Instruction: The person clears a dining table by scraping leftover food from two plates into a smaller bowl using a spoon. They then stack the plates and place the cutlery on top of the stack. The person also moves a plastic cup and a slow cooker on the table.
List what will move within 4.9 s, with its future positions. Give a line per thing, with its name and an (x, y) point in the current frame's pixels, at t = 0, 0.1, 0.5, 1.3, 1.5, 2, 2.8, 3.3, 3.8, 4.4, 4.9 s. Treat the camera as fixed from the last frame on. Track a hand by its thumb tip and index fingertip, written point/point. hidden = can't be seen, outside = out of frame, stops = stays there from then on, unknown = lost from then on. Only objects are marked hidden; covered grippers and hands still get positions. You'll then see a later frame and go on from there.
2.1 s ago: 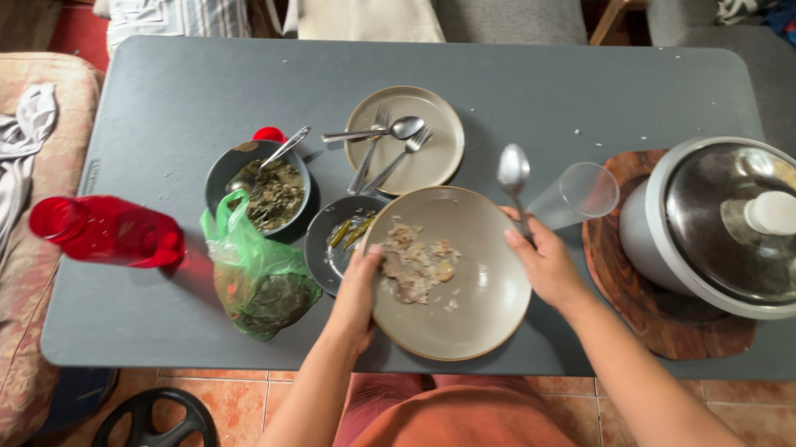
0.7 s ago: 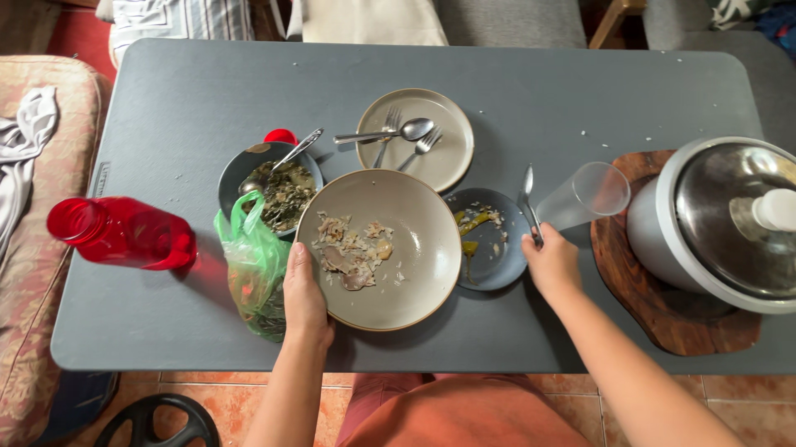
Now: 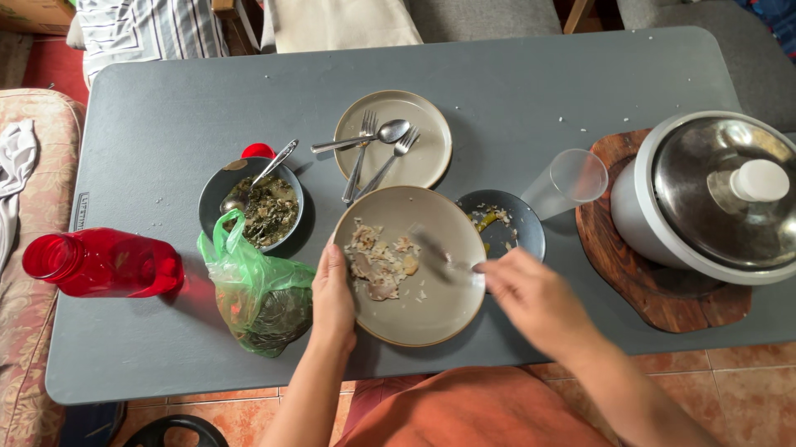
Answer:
deep beige plate: (408, 266) (417, 267) (438, 268) (435, 271) (435, 267) (427, 260) (427, 260) (427, 264) (431, 268) (438, 275) (437, 278)
metal spoon: (448, 258) (426, 274) (426, 255) (458, 258) (419, 300) (429, 297) (448, 319) (424, 297) (440, 269) (428, 263) (455, 264)
left hand: (333, 246)/(348, 229) (344, 245)/(359, 228) (368, 239)/(382, 222) (366, 242)/(379, 225) (364, 240)/(379, 224) (354, 234)/(368, 217) (353, 234)/(366, 217) (358, 236)/(373, 220) (361, 239)/(373, 221) (367, 245)/(379, 228) (367, 246)/(380, 229)
right hand: (490, 279)/(485, 267) (468, 295)/(461, 281) (452, 279)/(448, 271) (482, 283)/(478, 273) (462, 316)/(449, 302) (474, 312)/(464, 301) (490, 333)/(478, 320) (461, 311)/(450, 297) (462, 288)/(462, 279) (445, 289)/(449, 281) (468, 288)/(471, 279)

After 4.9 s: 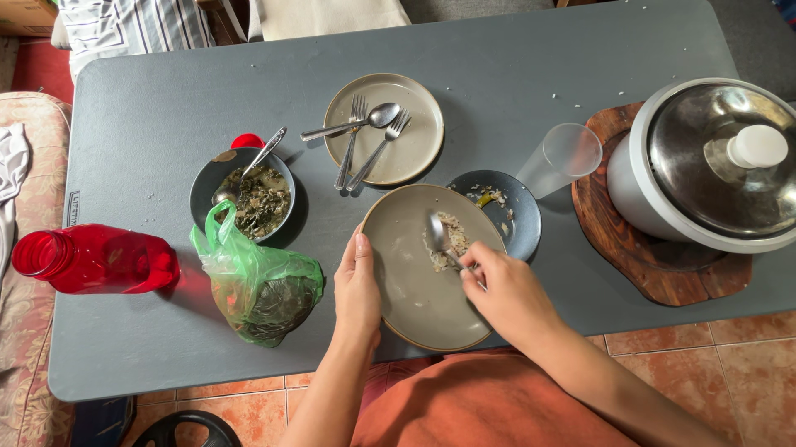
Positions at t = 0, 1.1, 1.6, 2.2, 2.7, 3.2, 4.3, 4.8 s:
deep beige plate: (433, 267) (436, 274) (436, 273) (427, 270) (427, 267) (421, 262) stops
metal spoon: (450, 252) (482, 248) (449, 271) (467, 278) (482, 257) (437, 287) (484, 269) (460, 290)
left hand: (361, 237)/(374, 220) (368, 237)/(374, 223) (372, 234)/(378, 221) (363, 233)/(367, 219) (360, 230)/(364, 216) (358, 227)/(360, 213) stops
right hand: (464, 275)/(468, 266) (499, 263)/(499, 254) (473, 295)/(474, 287) (493, 290)/(489, 279) (505, 273)/(504, 263) (471, 307)/(467, 296) (507, 288)/(505, 277) (491, 309)/(488, 298)

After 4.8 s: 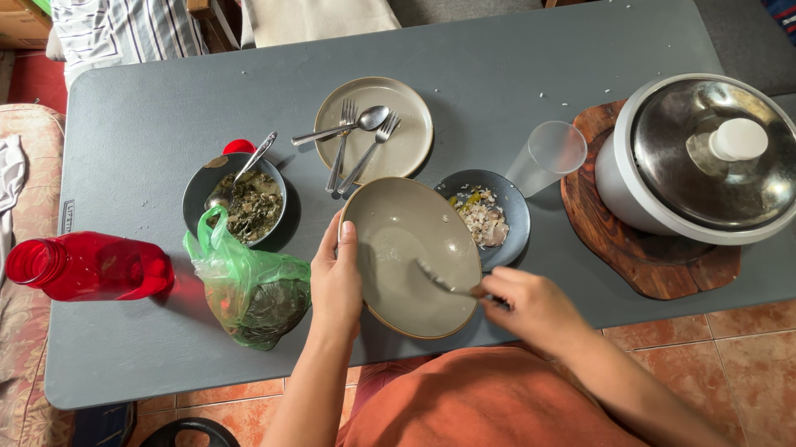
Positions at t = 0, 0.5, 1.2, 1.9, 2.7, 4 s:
deep beige plate: (410, 257) (418, 264) (408, 246) (412, 258) (397, 254) (431, 271)
metal spoon: (451, 287) (466, 257) (453, 291) (469, 266) (489, 250) (452, 242)
left hand: (346, 224)/(350, 208) (355, 227)/(359, 213) (349, 219)/(348, 203) (351, 225)/(351, 207) (338, 227)/(333, 209) (361, 237)/(368, 222)
right hand: (483, 305)/(479, 294) (493, 276)/(493, 266) (480, 313)/(479, 302) (489, 287)/(486, 273) (516, 273)/(516, 263) (474, 257)/(475, 251)

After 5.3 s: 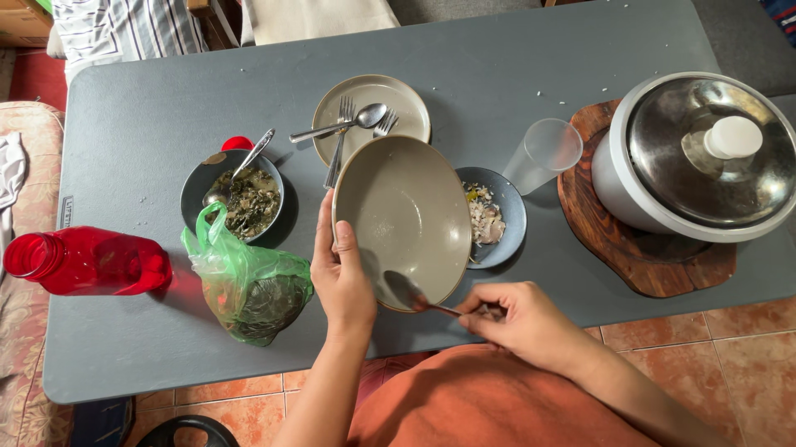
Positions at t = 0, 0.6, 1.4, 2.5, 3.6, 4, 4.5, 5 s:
deep beige plate: (402, 223) (404, 243) (417, 266) (418, 272) (417, 273) (416, 276) (424, 278) (386, 276)
metal spoon: (425, 302) (487, 256) (417, 268) (470, 232) (425, 273) (475, 232) (433, 266) (480, 236)
left hand: (345, 222)/(330, 191) (351, 224)/(338, 201) (352, 229)/(357, 216) (349, 231)/(356, 223) (354, 230)/(362, 220) (350, 231)/(357, 222) (359, 229)/(368, 219) (310, 245)/(321, 235)
right hand: (464, 323)/(462, 324) (510, 273)/(507, 260) (448, 283)/(448, 275) (493, 253)/(494, 246) (461, 287)/(460, 278) (497, 254)/(495, 244) (467, 282)/(468, 276) (505, 257)/(510, 250)

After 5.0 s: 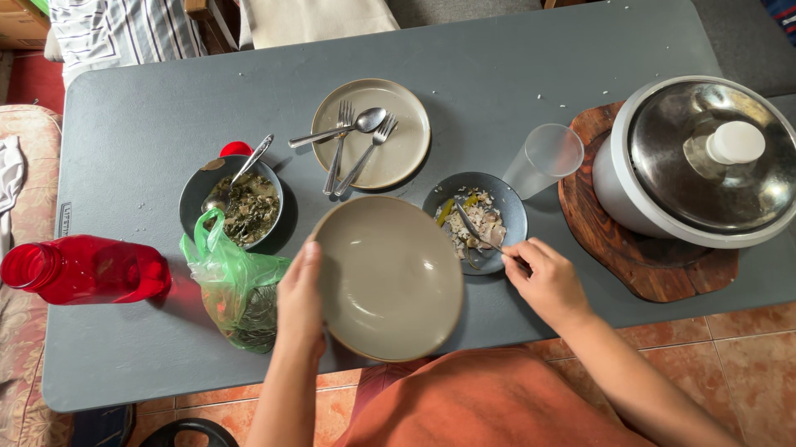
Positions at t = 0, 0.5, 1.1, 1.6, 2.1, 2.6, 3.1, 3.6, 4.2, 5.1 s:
deep beige plate: (386, 278) (348, 267) (358, 252) (356, 259) stops
metal spoon: (480, 237) (475, 237) (466, 240) (475, 241) (484, 245) (506, 243) (498, 236) (393, 259) stops
metal fork: (337, 147) (337, 147) (337, 147) (337, 147) (337, 147) (337, 147) (337, 147) (337, 147) (337, 147) (343, 132)
left hand: (310, 247)/(320, 237) (278, 282)/(285, 263) (294, 267)/(298, 260) (340, 265)/(310, 238) (460, 250)/(477, 224) (435, 246)/(445, 213) (409, 245)/(412, 232) (348, 203)/(342, 190) (333, 157)/(324, 130) (338, 146)/(335, 147)
right hand: (505, 258)/(509, 252) (496, 257)/(501, 251) (488, 257)/(493, 249) (492, 261)/(498, 249) (503, 267)/(510, 255) (523, 262)/(528, 251) (512, 256)/(519, 244) (407, 275)/(406, 262) (387, 193)/(387, 190) (370, 161)/(378, 154)

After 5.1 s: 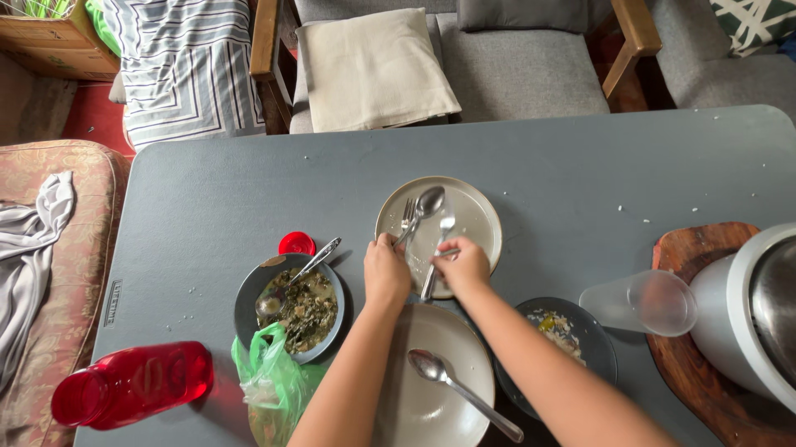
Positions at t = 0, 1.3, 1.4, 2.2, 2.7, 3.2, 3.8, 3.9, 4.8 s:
flat beige plate: (438, 236) (438, 236) (438, 236) (438, 236) (436, 229) (434, 230) (445, 234) (457, 242) (470, 370)
metal spoon: (414, 221) (433, 386) (432, 382) (414, 385) stops
metal fork: (404, 227) (421, 392) (414, 385) (434, 397) (434, 397) (434, 397) (434, 397) (434, 397) hidden
metal fork: (437, 255) (406, 264) (406, 264) (397, 249) (398, 242) (426, 236) (501, 281) (514, 284) (604, 404)
left hand: (399, 246)/(395, 244) (442, 424)/(444, 441) (437, 412)/(441, 428) (365, 254)/(360, 244) (374, 246)/(368, 249) (379, 241)/(370, 243) (398, 254)/(394, 253) (406, 264)/(401, 261) (408, 410)/(405, 394)
right hand: (430, 262)/(439, 253) (452, 421)/(447, 412) (452, 411)/(448, 405) (398, 266)/(393, 252) (382, 264)/(389, 261) (434, 263)/(437, 255) (518, 328)/(517, 315) (535, 337)/(532, 323) outside/(637, 437)

